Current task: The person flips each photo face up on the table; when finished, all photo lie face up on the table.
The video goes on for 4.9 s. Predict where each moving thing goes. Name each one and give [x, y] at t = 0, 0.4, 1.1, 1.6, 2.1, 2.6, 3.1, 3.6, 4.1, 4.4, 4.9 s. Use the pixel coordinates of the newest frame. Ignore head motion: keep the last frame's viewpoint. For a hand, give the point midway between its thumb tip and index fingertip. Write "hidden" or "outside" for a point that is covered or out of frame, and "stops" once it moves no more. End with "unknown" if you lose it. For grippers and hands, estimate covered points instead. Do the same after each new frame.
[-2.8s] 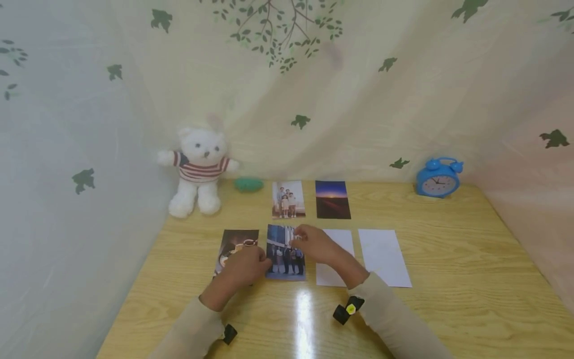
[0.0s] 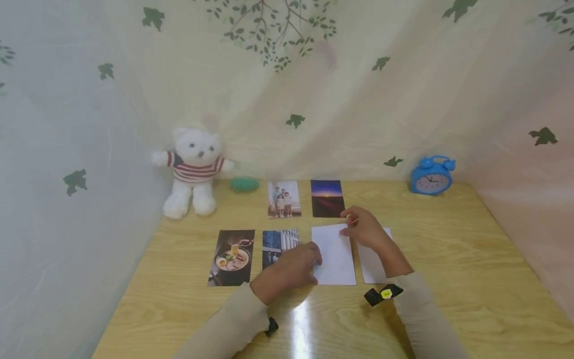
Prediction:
left hand: [320, 274] [329, 264] [337, 271] [331, 264] [323, 259] [312, 262] [312, 268] [316, 269] [353, 268] [369, 271] [367, 275]
right hand: [342, 223] [342, 221] [346, 219] [344, 216] [339, 224] [332, 239] [335, 244] [347, 233] [388, 225] [394, 225] [393, 226]

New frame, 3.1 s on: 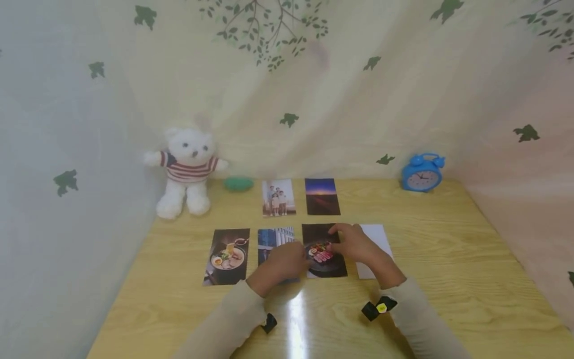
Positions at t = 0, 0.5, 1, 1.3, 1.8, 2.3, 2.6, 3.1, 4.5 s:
left hand: [307, 265] [311, 266] [348, 264] [363, 267] [361, 271] [363, 268] [374, 268] [382, 271] [364, 259]
right hand: [329, 241] [341, 230] [381, 222] [387, 222] [386, 222] [387, 222] [389, 218] [390, 215] [373, 222]

